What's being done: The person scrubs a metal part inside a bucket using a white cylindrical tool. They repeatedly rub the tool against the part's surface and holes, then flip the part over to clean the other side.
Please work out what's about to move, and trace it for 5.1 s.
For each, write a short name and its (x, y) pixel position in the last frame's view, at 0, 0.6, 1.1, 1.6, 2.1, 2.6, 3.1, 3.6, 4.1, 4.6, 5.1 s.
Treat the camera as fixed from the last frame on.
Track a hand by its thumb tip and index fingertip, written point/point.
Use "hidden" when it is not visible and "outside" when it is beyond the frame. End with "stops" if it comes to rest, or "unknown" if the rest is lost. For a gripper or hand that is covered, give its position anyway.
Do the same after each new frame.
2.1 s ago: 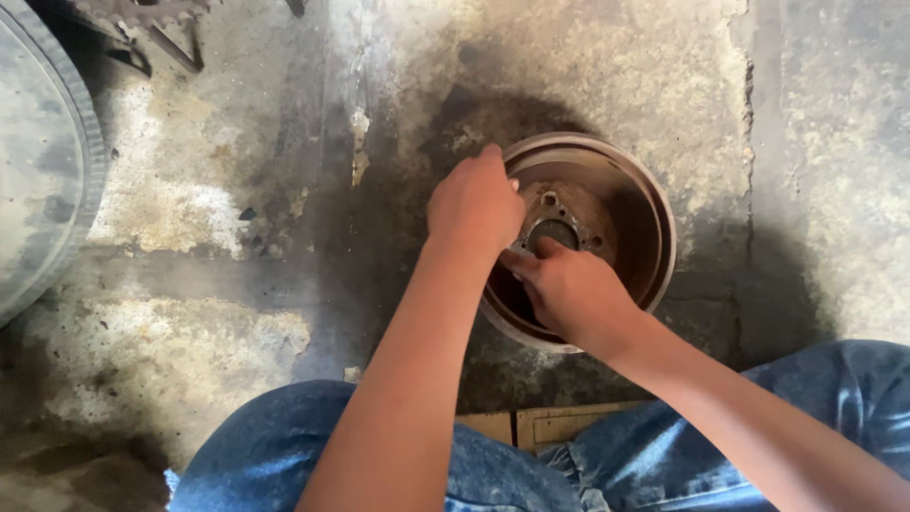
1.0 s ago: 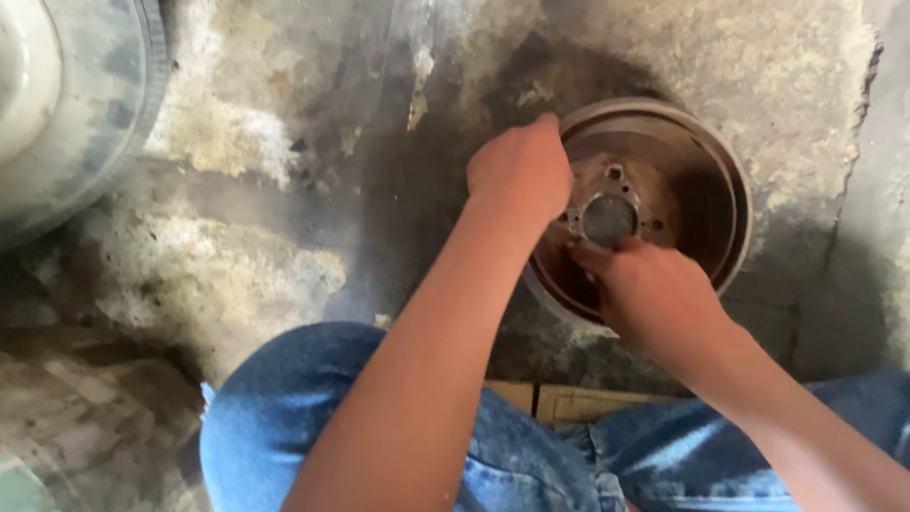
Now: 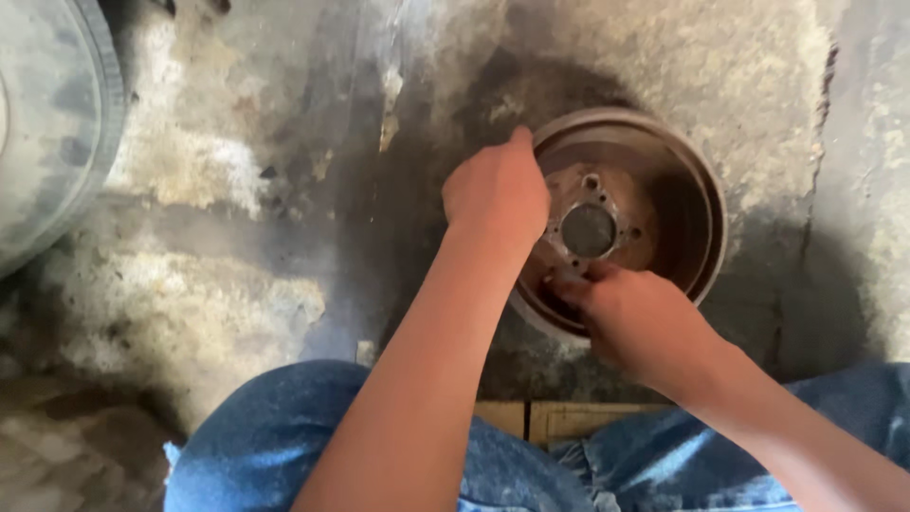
rusty metal brake drum: (609, 228) (614, 218) (606, 224) (612, 216) (609, 221) (601, 221) (602, 216) stops
small flat gray scraper: (567, 277) (558, 258) (548, 223) (567, 265) (550, 235) (551, 261) (554, 256) (544, 241) (558, 264) (542, 237) (565, 252)
left hand: (521, 175)/(518, 136) (530, 164)/(522, 133) (530, 168)/(520, 136) (530, 159)/(518, 115) (532, 177)/(523, 140) (532, 152)/(528, 106) (519, 198)/(491, 127) (509, 190)/(496, 137) (503, 191)/(492, 130) (506, 188)/(491, 140) (512, 199)/(489, 119)
right hand: (602, 321)/(538, 280) (581, 296)/(531, 255) (563, 266)/(524, 221) (592, 308)/(544, 272) (568, 281)/(528, 231) (584, 300)/(532, 265) (579, 293)/(530, 252) (561, 279)/(527, 248) (587, 292)/(528, 257) (565, 283)/(526, 246) (584, 289)/(544, 255)

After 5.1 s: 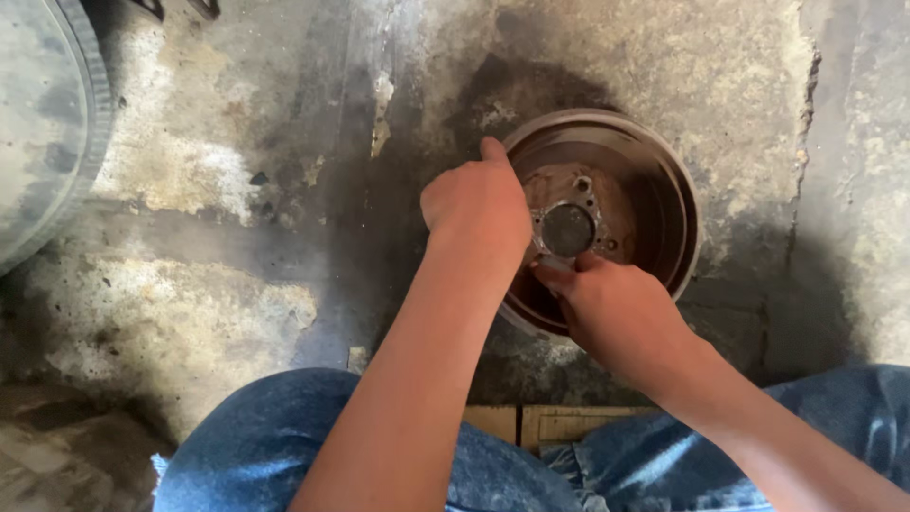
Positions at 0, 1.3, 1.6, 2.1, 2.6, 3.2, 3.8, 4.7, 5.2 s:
small flat gray scraper: (555, 265) (533, 276) (539, 263) (537, 264) (546, 267) (545, 267) (544, 264) (543, 271) (538, 249)
left hand: (501, 212)/(476, 132) (514, 180)/(541, 109) (518, 176)/(526, 114) (517, 177)/(524, 110) (521, 188)/(518, 117) (521, 184)/(522, 112) (526, 183)/(520, 112) (518, 189)/(513, 107) (525, 171)/(530, 105)
right hand: (574, 301)/(533, 267) (554, 311)/(515, 282) (555, 306)/(519, 273) (558, 305)/(521, 276) (572, 309)/(520, 273) (557, 304)/(528, 283) (544, 298)/(516, 280) (561, 306)/(526, 286) (555, 288)/(523, 266)

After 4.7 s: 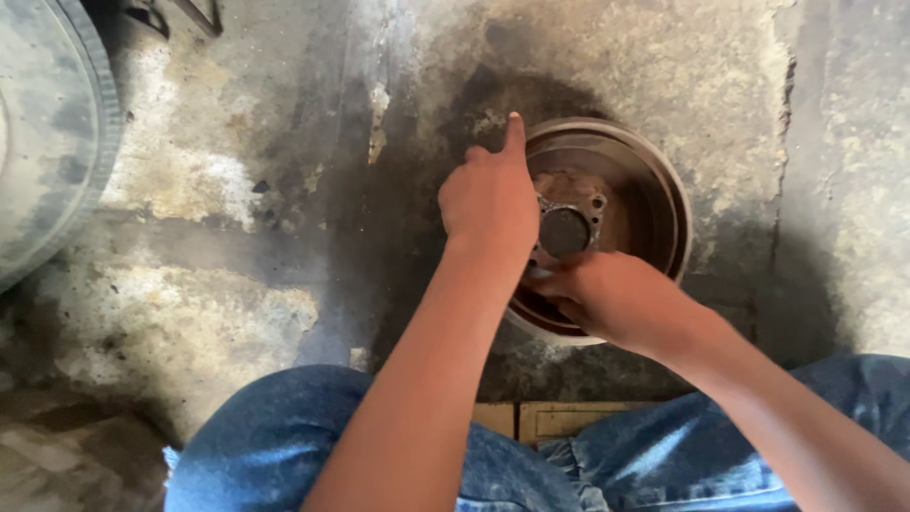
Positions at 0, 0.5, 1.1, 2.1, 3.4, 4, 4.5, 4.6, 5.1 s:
rusty metal brake drum: (583, 232) (583, 229) (579, 226) (584, 247) (585, 241) (575, 227) (574, 227) (578, 224) (568, 218)
small flat gray scraper: (540, 273) (535, 251) (552, 257) (535, 275) (562, 269) (540, 278) (518, 251) (543, 272) (537, 269)
left hand: (512, 194)/(504, 115) (519, 176)/(521, 113) (485, 197)/(496, 116) (526, 197)/(523, 128) (536, 210)/(489, 144) (499, 167)/(535, 91) (518, 164)/(524, 99) (518, 150)/(510, 91) (514, 149)/(497, 138)
right hand: (559, 306)/(524, 289) (552, 289)/(520, 269) (578, 294)/(536, 266) (548, 306)/(520, 279) (578, 298)/(545, 277) (556, 308)/(522, 281) (546, 287)/(504, 263) (562, 305)/(523, 284) (565, 302)/(528, 283)

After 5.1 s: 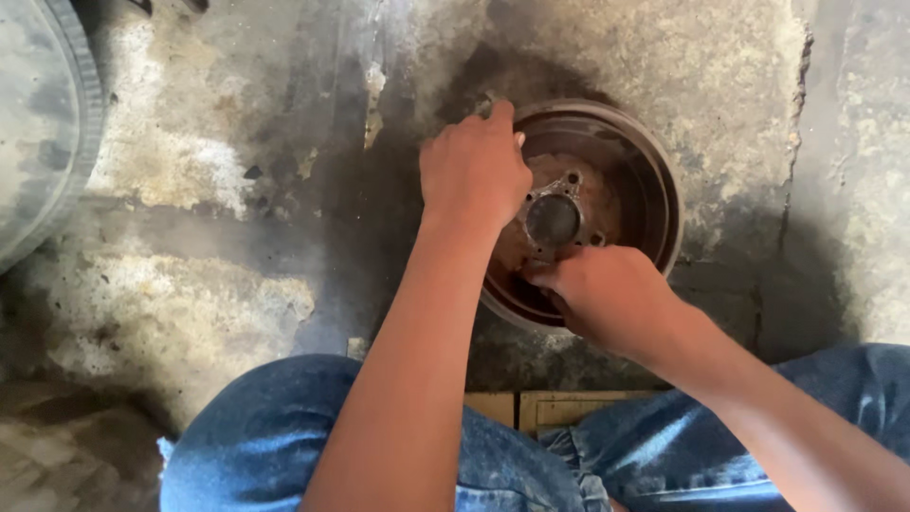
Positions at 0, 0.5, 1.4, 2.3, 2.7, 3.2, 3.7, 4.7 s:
rusty metal brake drum: (570, 215) (587, 219) (744, 189) (612, 80) (614, 93) (624, 97) (625, 110) (586, 245)
small flat gray scraper: (539, 266) (807, 150) (881, 128) (740, 158) (732, 125) (745, 198) (756, 165) (711, 183)
left hand: (516, 144)/(500, 133) (522, 169)/(480, 159) (742, 166)/(735, 183) (507, 90)/(515, 22) (513, 99)/(531, 19) (560, 102)/(558, 11) (486, 75)/(473, 53) (477, 175)/(447, 184)
right hand: (566, 300)/(529, 279) (780, 172)/(766, 127) (858, 128)/(880, 76) (724, 161)/(721, 130) (722, 126)/(738, 112) (796, 60)/(703, 106) (774, 99)/(729, 132) (712, 186)/(711, 177)

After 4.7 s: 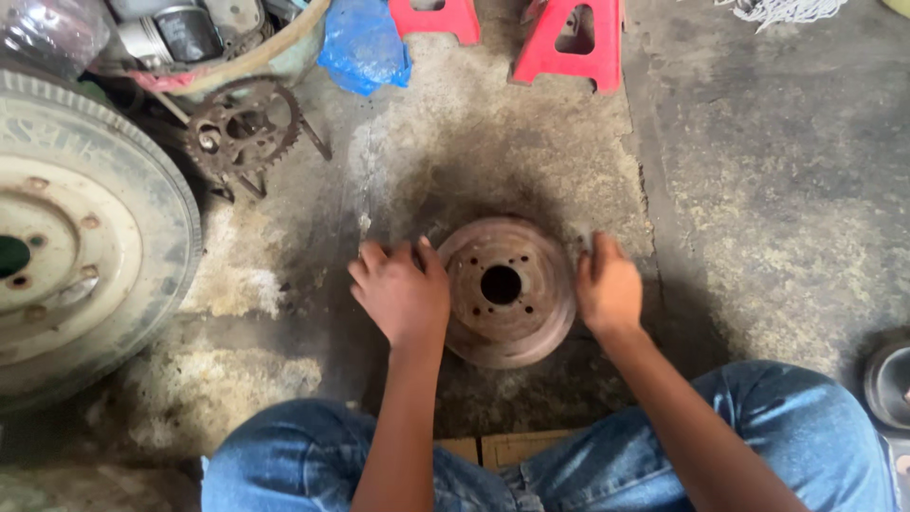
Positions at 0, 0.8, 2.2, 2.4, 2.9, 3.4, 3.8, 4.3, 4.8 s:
rusty metal brake drum: (505, 292) (505, 289) (438, 247) (435, 247) (407, 253) (475, 272) (480, 267) (494, 280) (525, 285)
small flat gray scraper: (586, 245) (663, 204) (660, 207) (629, 215) (590, 222) (573, 227) (521, 265) (538, 251) (526, 267)
left hand: (422, 250)/(409, 259) (529, 271)/(502, 314) (387, 219)/(411, 213) (375, 212)/(401, 215) (344, 201)/(350, 219) (422, 224)/(415, 252) (430, 213)/(420, 230) (443, 230)/(429, 256) (480, 284)/(448, 310)
right hand: (584, 246)/(588, 241) (653, 202)/(644, 195) (643, 204)/(630, 204) (613, 211)/(603, 212) (582, 220)/(580, 220) (572, 228)/(590, 224) (518, 273)/(521, 252) (534, 261)/(537, 242) (527, 281)/(529, 257)

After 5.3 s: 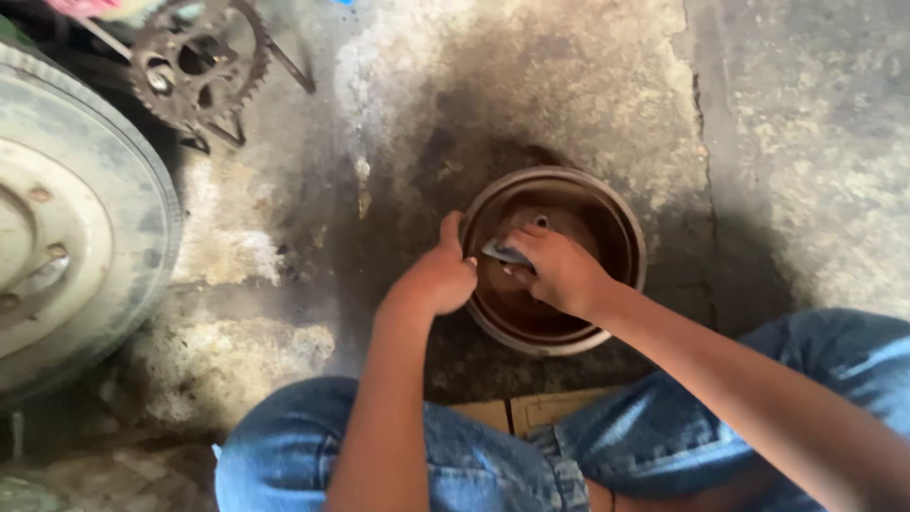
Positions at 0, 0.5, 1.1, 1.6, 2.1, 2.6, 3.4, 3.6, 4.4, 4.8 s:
small flat gray scraper: (503, 253) (485, 254) (509, 217) (497, 244) (487, 251) (503, 217) (488, 263) (510, 229) (513, 236) (506, 251)
left hand: (469, 251)/(449, 209) (448, 256)/(444, 210) (446, 257)/(444, 211) (447, 259)/(443, 209) (452, 255)/(445, 211) (446, 261)/(444, 210) (447, 262)/(444, 208) (448, 265)/(444, 214) (463, 263)/(442, 212) (458, 262)/(444, 212)
right hand: (517, 277)/(503, 254) (508, 284)/(489, 263) (528, 259)/(506, 233) (528, 270)/(490, 233) (511, 288)/(488, 261) (519, 262)/(492, 227) (497, 266)/(479, 247) (507, 241)/(495, 220) (503, 242)/(497, 234) (497, 259)/(482, 246)

